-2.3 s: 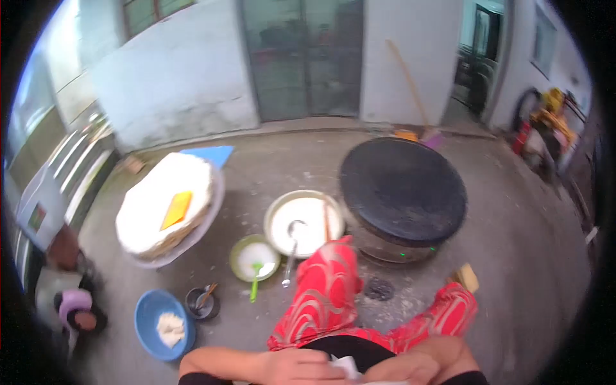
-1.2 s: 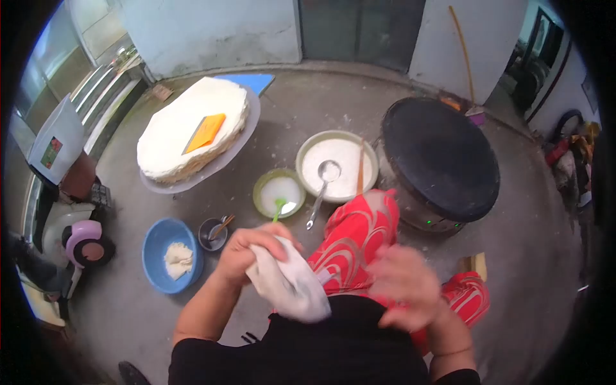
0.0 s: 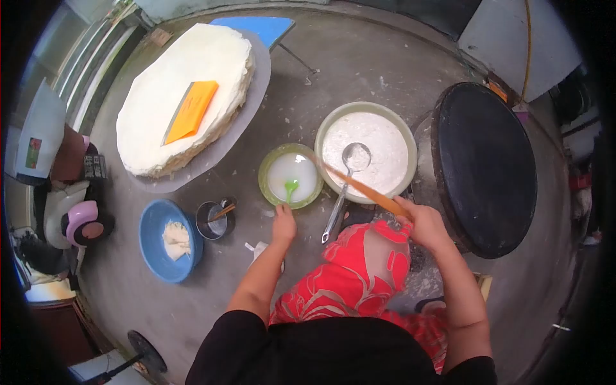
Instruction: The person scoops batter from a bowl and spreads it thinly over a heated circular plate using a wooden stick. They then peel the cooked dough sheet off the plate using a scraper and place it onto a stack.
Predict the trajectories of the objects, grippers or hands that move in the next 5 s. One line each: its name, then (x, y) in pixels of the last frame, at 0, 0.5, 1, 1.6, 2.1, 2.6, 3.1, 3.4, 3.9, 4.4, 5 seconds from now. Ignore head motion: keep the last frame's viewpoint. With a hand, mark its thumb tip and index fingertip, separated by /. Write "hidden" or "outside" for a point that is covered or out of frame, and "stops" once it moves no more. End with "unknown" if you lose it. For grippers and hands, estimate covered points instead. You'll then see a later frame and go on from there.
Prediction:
long flat wooden stick: (371, 193) (329, 189) (328, 182) (371, 179) (451, 202) (452, 222) (461, 217) (459, 221) (460, 219) (457, 220) (479, 219)
metal ladle: (343, 193) (343, 193) (343, 193) (343, 193) (360, 164) (362, 172) (367, 176) (356, 180) (369, 167) (353, 179) (355, 188)
left hand: (294, 218)/(286, 208) (291, 214)/(293, 219) (287, 209)/(289, 215) (327, 200)/(328, 204) (348, 197)/(346, 203) (345, 194)/(338, 195) (352, 192)/(346, 194) (346, 200)/(341, 202) (354, 191)/(347, 190) (341, 200)/(336, 201) (343, 203)/(354, 213)
right hand: (402, 216)/(398, 202) (356, 202)/(351, 192) (363, 191)/(347, 185) (415, 220)/(411, 206) (460, 276)/(459, 264) (456, 284)/(457, 272) (462, 287)/(463, 275) (460, 288)/(461, 276) (461, 287)/(462, 274) (459, 287)/(459, 276) (474, 290)/(470, 284)

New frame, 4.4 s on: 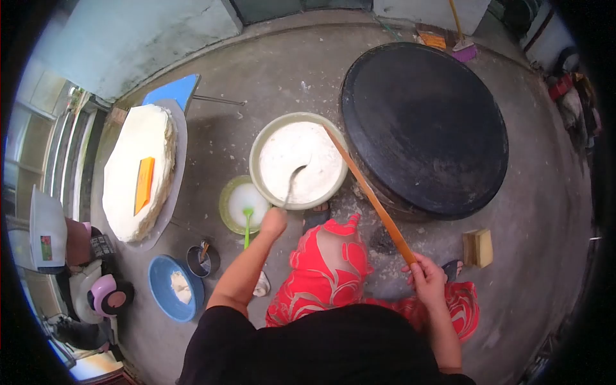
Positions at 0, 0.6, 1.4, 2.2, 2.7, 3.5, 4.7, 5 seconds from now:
long flat wooden stick: (373, 199) (391, 190) (432, 164) (414, 121) (418, 135) (398, 112) (441, 92) (447, 83)
metal ladle: (290, 190) (264, 204) (332, 88) (357, 102) (364, 73) (302, 137) (296, 176) (297, 175)
left hand: (281, 213)/(279, 215) (251, 220)/(265, 225) (324, 115)/(337, 114) (363, 130)/(367, 127) (361, 86)/(369, 88) (295, 155)/(309, 147) (292, 191)/(300, 186) (292, 192)/(299, 187)
right hand: (414, 265)/(411, 253) (429, 265)/(423, 259) (455, 235)/(462, 211) (439, 174)/(438, 152) (451, 189)/(448, 167) (429, 151)/(426, 130) (446, 128)/(448, 111) (451, 121)/(454, 103)

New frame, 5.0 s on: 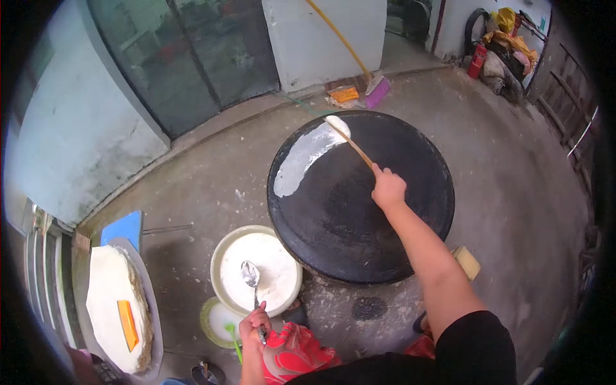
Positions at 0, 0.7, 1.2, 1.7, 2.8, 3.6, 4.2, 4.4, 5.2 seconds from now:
long flat wooden stick: (361, 153) (379, 152) (373, 164) (397, 161) (429, 166) (438, 176) (399, 185) (385, 184) (357, 210)
metal ladle: (255, 294) (254, 296) (252, 294) (253, 293) (232, 312) (249, 311) (245, 311) (245, 311) (244, 316)
left hand: (257, 310)/(261, 304) (256, 310)/(260, 304) (254, 308)/(260, 302) (254, 308)/(259, 302) (233, 329)/(231, 336) (248, 326)/(260, 319) (244, 327)/(257, 321) stops
right hand: (377, 188)/(375, 168) (388, 185)/(390, 167) (386, 201)/(393, 178) (398, 203)/(404, 182) (442, 184)/(438, 173) (442, 199)/(440, 191) (419, 205)/(414, 195) (405, 207)/(402, 199) (383, 225)/(379, 217)

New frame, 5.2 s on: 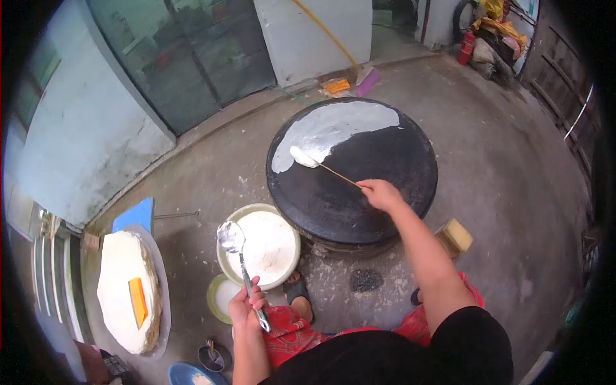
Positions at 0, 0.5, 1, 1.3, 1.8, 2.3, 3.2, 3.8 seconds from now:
long flat wooden stick: (342, 177) (330, 180) (331, 213) (332, 229) (289, 218) (298, 240) (310, 246) (351, 249)
metal ladle: (244, 271) (239, 273) (237, 279) (232, 281) (228, 282) (225, 284) (230, 285) (236, 283)
left hand: (243, 285)/(254, 279) (240, 287)/(252, 281) (236, 291)/(248, 285) (231, 294)/(244, 288) (229, 296)/(241, 290) (226, 298)/(238, 292) (229, 297)/(241, 291) (235, 294)/(248, 289)
right hand: (366, 189)/(362, 183) (355, 200)/(352, 193) (359, 230)/(354, 224) (355, 270)/(358, 256) (293, 252)/(296, 226) (294, 274)/(304, 248) (317, 276)/(322, 252) (353, 288)/(358, 262)

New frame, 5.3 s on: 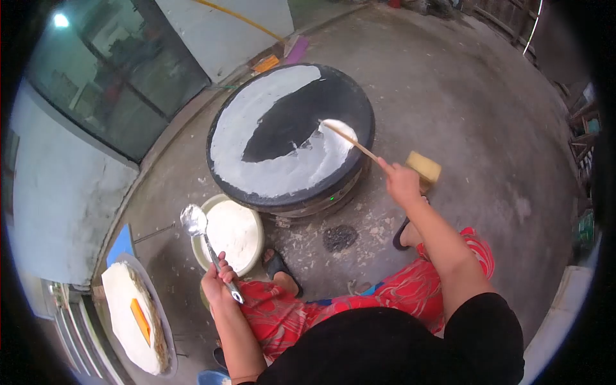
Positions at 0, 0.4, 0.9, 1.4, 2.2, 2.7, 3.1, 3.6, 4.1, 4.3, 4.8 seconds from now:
long flat wooden stick: (366, 151) (371, 133) (361, 104) (345, 96) (329, 75) (337, 102) (315, 104) (312, 108) (286, 133) (294, 119) (281, 145)
metal ladle: (211, 250) (216, 243) (221, 233) (221, 226) (226, 218) (222, 228) (217, 236) (213, 245) (209, 248) stops
left hand: (212, 262)/(221, 254) (216, 255)/(226, 247) (219, 246)/(230, 236) (219, 240)/(230, 231) (224, 236)/(235, 226) (221, 245)/(232, 235) (217, 253)/(227, 243) (213, 260)/(223, 251) (210, 262)/(220, 253) stops
right hand: (385, 181)/(377, 163) (395, 157)/(385, 143) (388, 125)/(376, 113) (372, 105)/(360, 95) (350, 85)/(345, 79) (352, 105)/(349, 103) (343, 112)/(339, 111) (324, 122)/(321, 119) (312, 141)/(308, 137) (306, 134)/(302, 131) (304, 148)/(299, 146)

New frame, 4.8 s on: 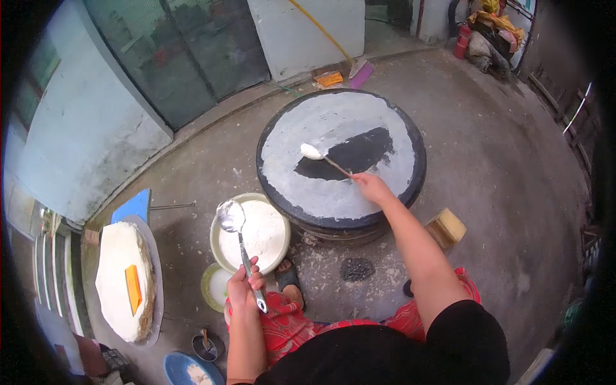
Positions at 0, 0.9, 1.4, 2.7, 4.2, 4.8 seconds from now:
long flat wooden stick: (341, 169) (333, 194) (375, 167) (382, 175) (364, 201) (386, 191)
right hand: (362, 179)/(356, 176) (359, 215)/(354, 198) (389, 201)/(385, 187) (400, 192)/(397, 186) (373, 235)/(369, 217) (398, 229)/(395, 211)

